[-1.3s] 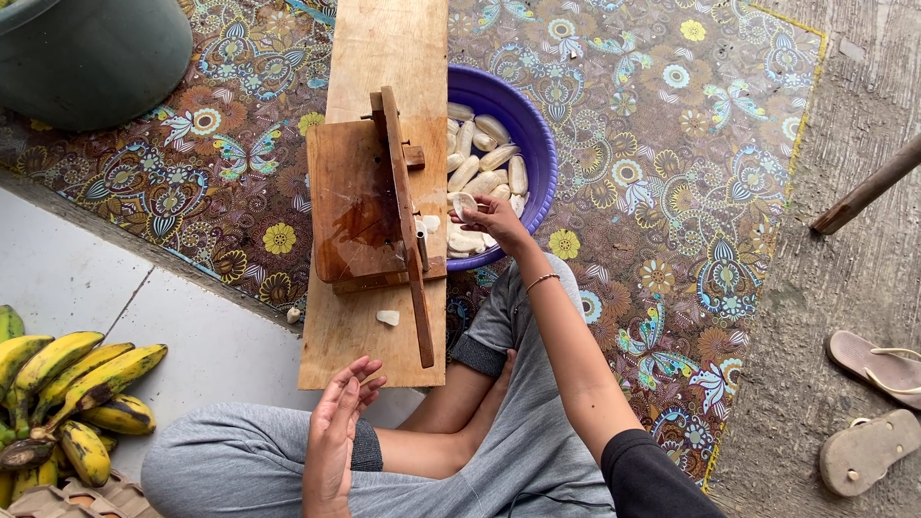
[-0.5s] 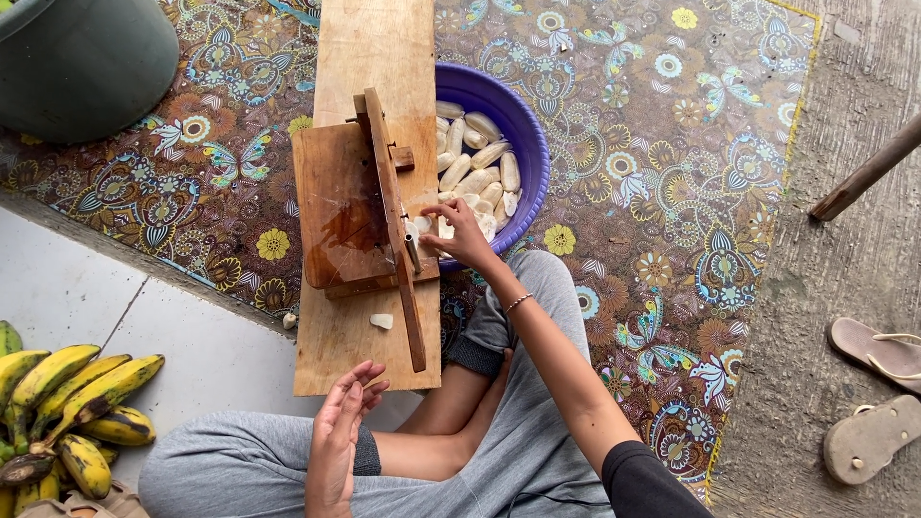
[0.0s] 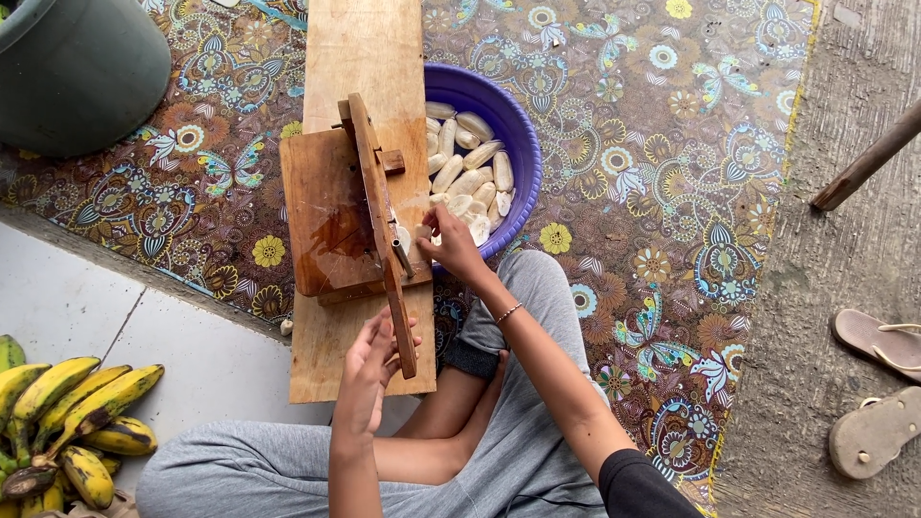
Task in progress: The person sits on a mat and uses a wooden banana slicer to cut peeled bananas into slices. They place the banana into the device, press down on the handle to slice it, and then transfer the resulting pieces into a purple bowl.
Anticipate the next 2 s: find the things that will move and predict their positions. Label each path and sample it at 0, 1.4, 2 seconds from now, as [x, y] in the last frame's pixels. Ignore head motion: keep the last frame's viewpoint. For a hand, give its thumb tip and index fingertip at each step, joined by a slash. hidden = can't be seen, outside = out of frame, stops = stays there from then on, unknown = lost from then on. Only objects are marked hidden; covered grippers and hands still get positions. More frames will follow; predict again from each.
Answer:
wooden banana slicer with lever handle: [376, 209] [355, 215] [361, 213]
left hand: [386, 325]/[394, 307] [374, 308]/[393, 320] [375, 309]/[394, 319]
right hand: [420, 238]/[426, 226] [404, 254]/[408, 242] [470, 208]/[468, 194]

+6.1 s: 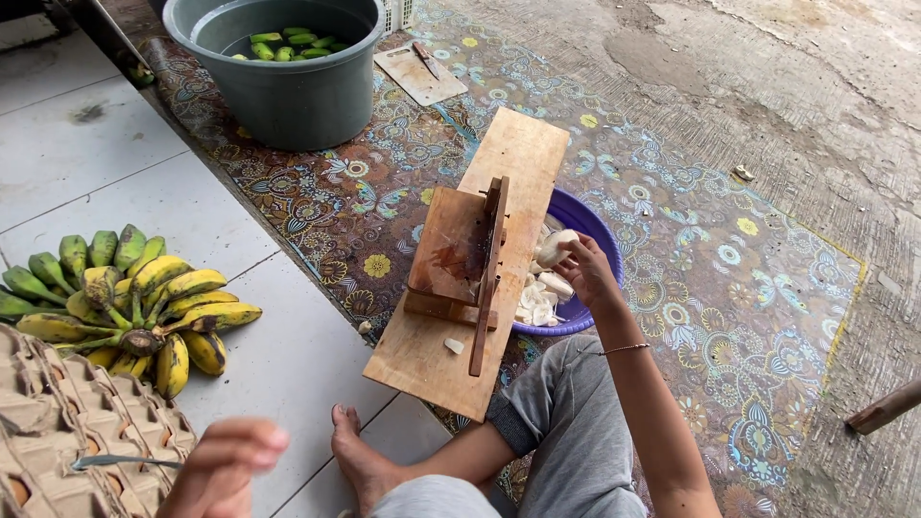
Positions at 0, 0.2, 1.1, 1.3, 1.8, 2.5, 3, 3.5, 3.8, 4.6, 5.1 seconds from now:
wooden banana slicer with lever handle: [485, 255] [485, 255] [426, 262] [425, 271] [421, 260] [426, 253] stops
whole peeled banana: [557, 248] [525, 233] [377, 277] [364, 282] [409, 277] stops
left hand: [209, 510]/[264, 463] [343, 342]/[358, 331] [368, 302]/[377, 283] [366, 305]/[361, 287] [416, 296]/[398, 272] [427, 306]/[410, 251] stops
right hand: [562, 245]/[570, 235] [530, 231]/[538, 221] [425, 269]/[429, 246] [416, 347]/[455, 290] [427, 360]/[447, 314] [446, 360]/[461, 312] [450, 345]/[462, 289] [452, 341]/[460, 282] [450, 350]/[461, 293] [446, 350]/[461, 291] [445, 336]/[456, 277]

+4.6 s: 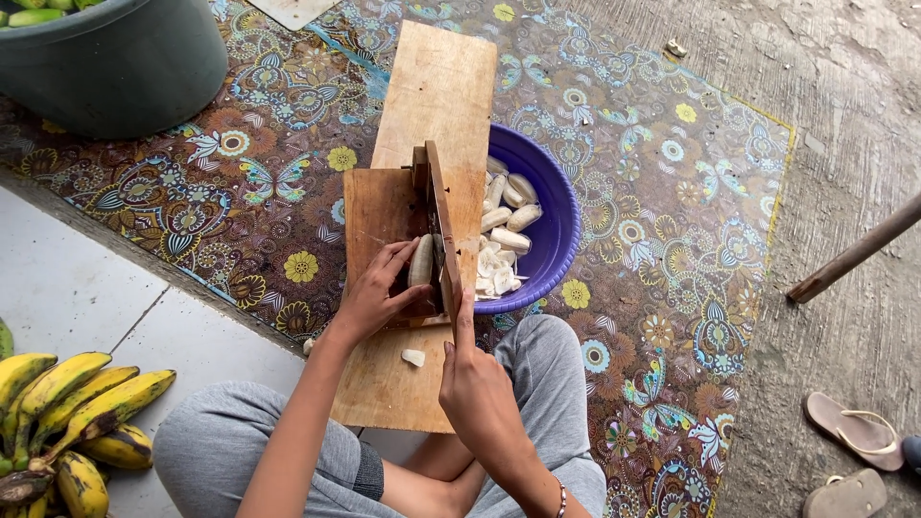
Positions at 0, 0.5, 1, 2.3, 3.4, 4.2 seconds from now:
right hand: [447, 349]/[470, 287] [449, 336]/[468, 271] [449, 338]/[470, 277] [444, 355]/[465, 303] [452, 350]/[467, 288] [443, 358]/[463, 307]

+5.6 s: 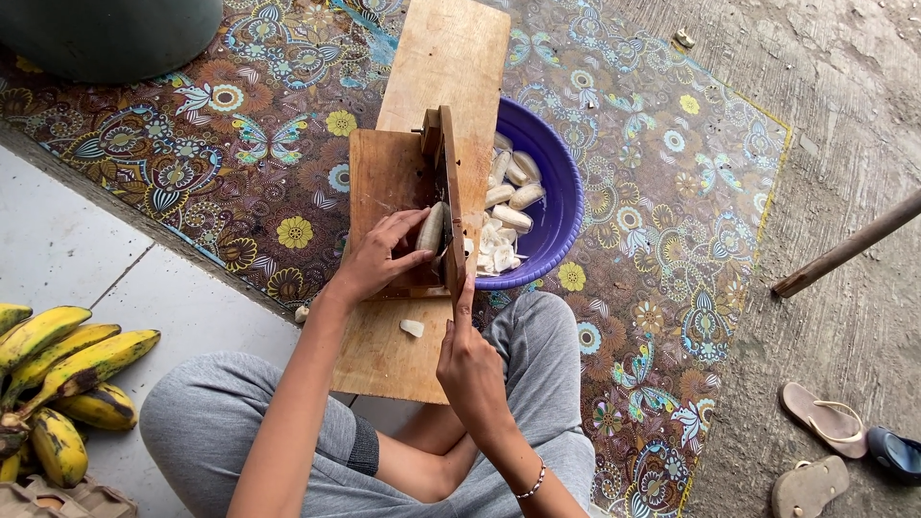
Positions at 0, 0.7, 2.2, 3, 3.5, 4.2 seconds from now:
right hand: [449, 326]/[472, 276] [470, 300]/[483, 247] [469, 293]/[482, 236] [457, 327]/[476, 272] [453, 327]/[475, 276] [465, 306]/[480, 249]

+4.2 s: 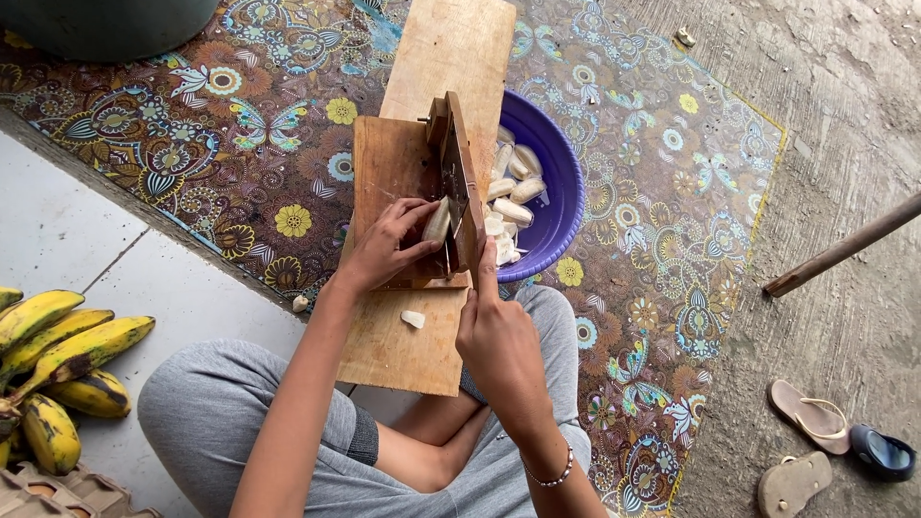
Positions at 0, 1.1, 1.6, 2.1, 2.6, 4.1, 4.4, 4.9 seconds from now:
right hand: [473, 297]/[488, 240] [453, 318]/[471, 268] [476, 294]/[490, 236] [475, 299]/[486, 240] [463, 318]/[481, 260] [477, 291]/[490, 232] [474, 295]/[487, 237] [464, 314]/[480, 259]

